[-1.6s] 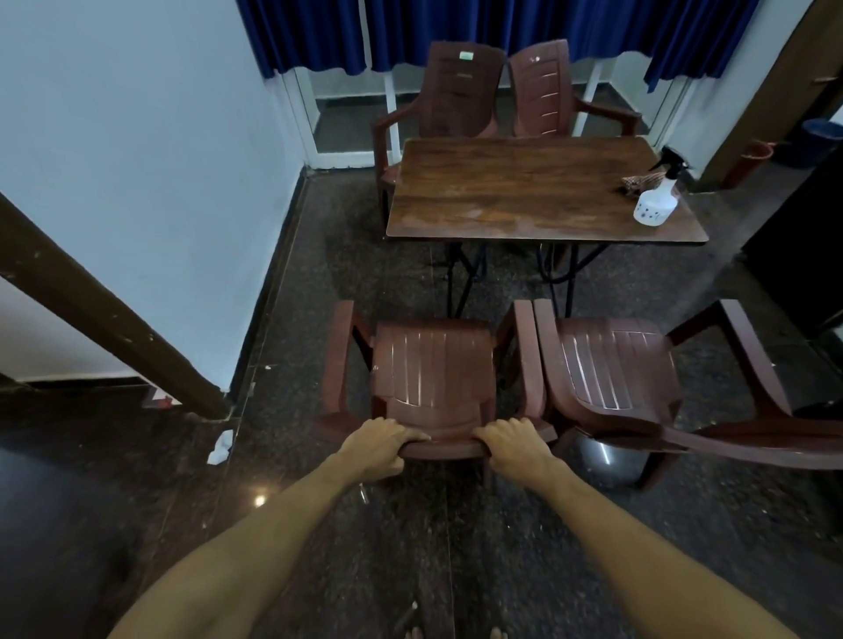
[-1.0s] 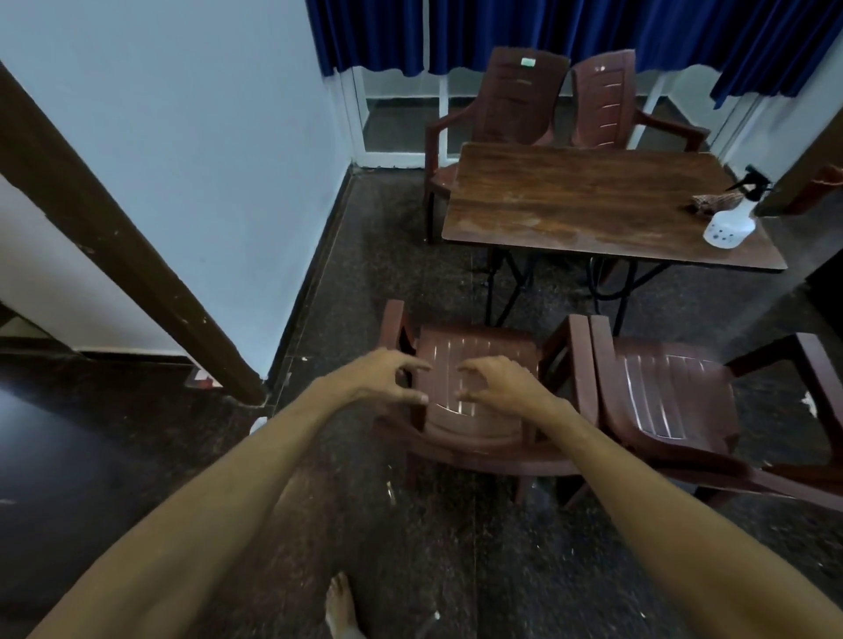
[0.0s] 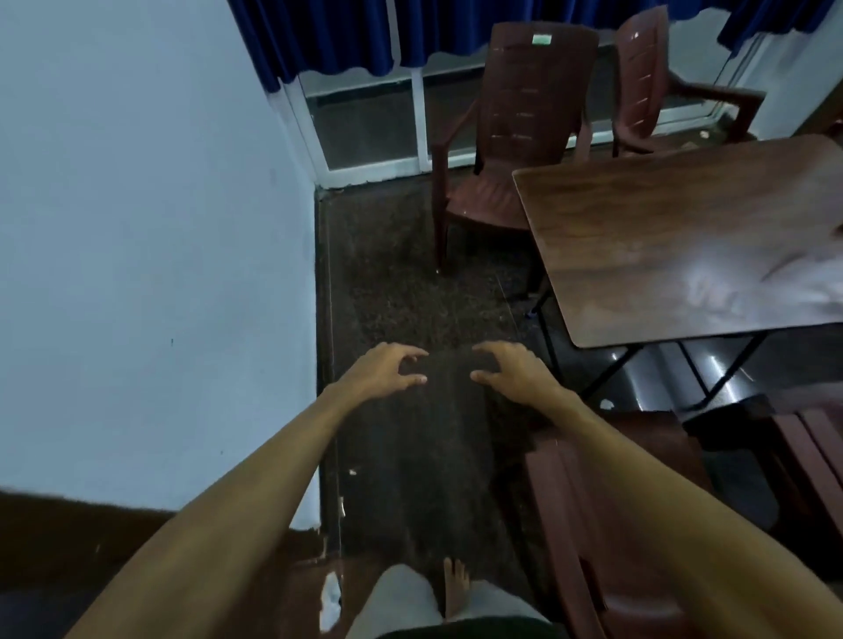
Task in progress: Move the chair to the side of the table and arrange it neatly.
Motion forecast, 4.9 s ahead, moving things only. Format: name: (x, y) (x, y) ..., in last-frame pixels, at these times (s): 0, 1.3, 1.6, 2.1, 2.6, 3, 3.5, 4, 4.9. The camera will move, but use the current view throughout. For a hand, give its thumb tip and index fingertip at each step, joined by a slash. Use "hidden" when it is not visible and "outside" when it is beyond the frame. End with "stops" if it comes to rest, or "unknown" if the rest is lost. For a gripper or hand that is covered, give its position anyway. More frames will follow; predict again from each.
brown plastic armchair with sticker: (516, 148) (516, 148) (516, 148) (516, 148) (517, 147) (508, 155) (502, 158) (512, 175) (502, 184)
left hand: (425, 380)/(424, 353) (435, 47)/(446, 41) (463, 11)/(477, 8) (529, 5)/(540, 13) (554, 34)/(553, 49) (545, 31)/(541, 48) (519, 31)/(520, 40) (531, 42)/(521, 54) (530, 27)/(531, 36)
right hand: (470, 375)/(474, 348) (446, 47)/(458, 52) (464, 22)/(479, 25) (506, 8)/(523, 27) (522, 24)/(536, 39) (507, 36)/(523, 42) (481, 41)/(503, 43) (487, 49)/(509, 50) (516, 16)/(523, 37)

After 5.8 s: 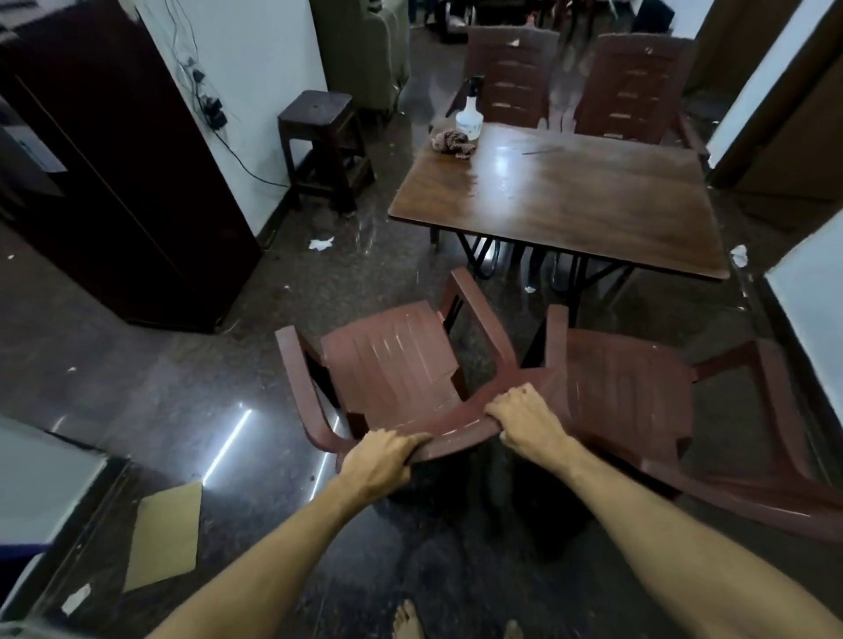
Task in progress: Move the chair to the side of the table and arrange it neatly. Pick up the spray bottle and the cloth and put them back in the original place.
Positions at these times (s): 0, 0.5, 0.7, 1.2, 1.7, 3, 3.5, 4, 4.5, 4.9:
brown plastic armchair: (408, 382) (432, 393) (434, 382) (436, 385) (438, 380) stops
left hand: (401, 464)/(429, 431) (346, 475)/(395, 456) (369, 431)/(406, 417) (340, 435)/(389, 422) (361, 446)/(389, 422) (282, 254)/(293, 236) (335, 171)/(347, 160) (394, 115)/(409, 110) (452, 102)/(475, 91) (462, 102)/(466, 104)
right hand: (509, 433)/(496, 420) (491, 508)/(485, 484) (486, 484)/(478, 464) (461, 467)/(453, 453) (437, 468)/(445, 448) (311, 262)/(329, 250) (357, 190)/(372, 186) (403, 143)/(419, 144) (437, 127)/(465, 127) (434, 131)/(451, 131)

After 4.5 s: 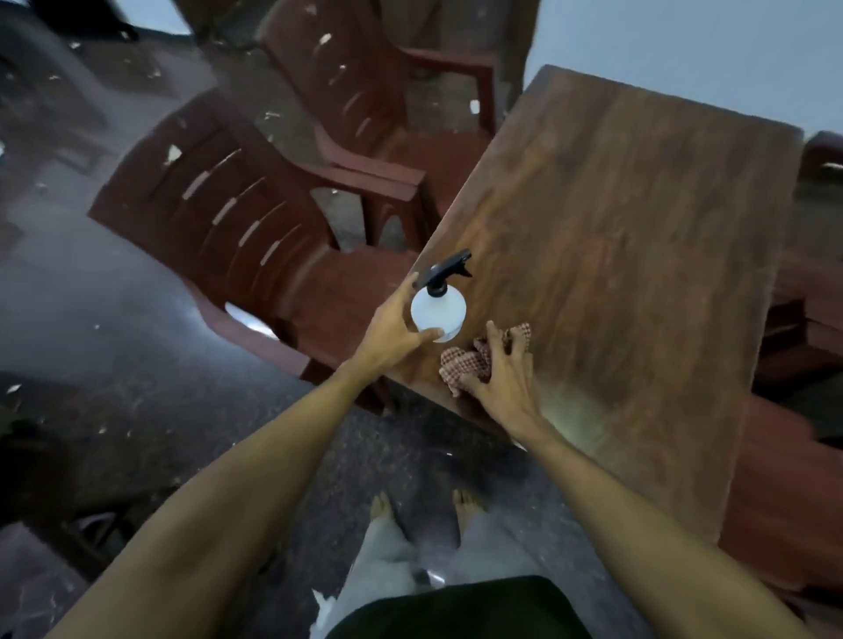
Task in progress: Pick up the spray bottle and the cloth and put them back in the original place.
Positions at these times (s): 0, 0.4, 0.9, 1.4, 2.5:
white spray bottle: (439, 300) (447, 313) (465, 414) outside outside
checkered cloth: (477, 360) (475, 363) (491, 500) outside outside
left hand: (445, 330)/(420, 275) (452, 311)/(451, 304) (463, 434)/(468, 422) outside outside
right hand: (462, 377)/(494, 325) (472, 388)/(477, 352) (450, 517)/(487, 499) outside outside

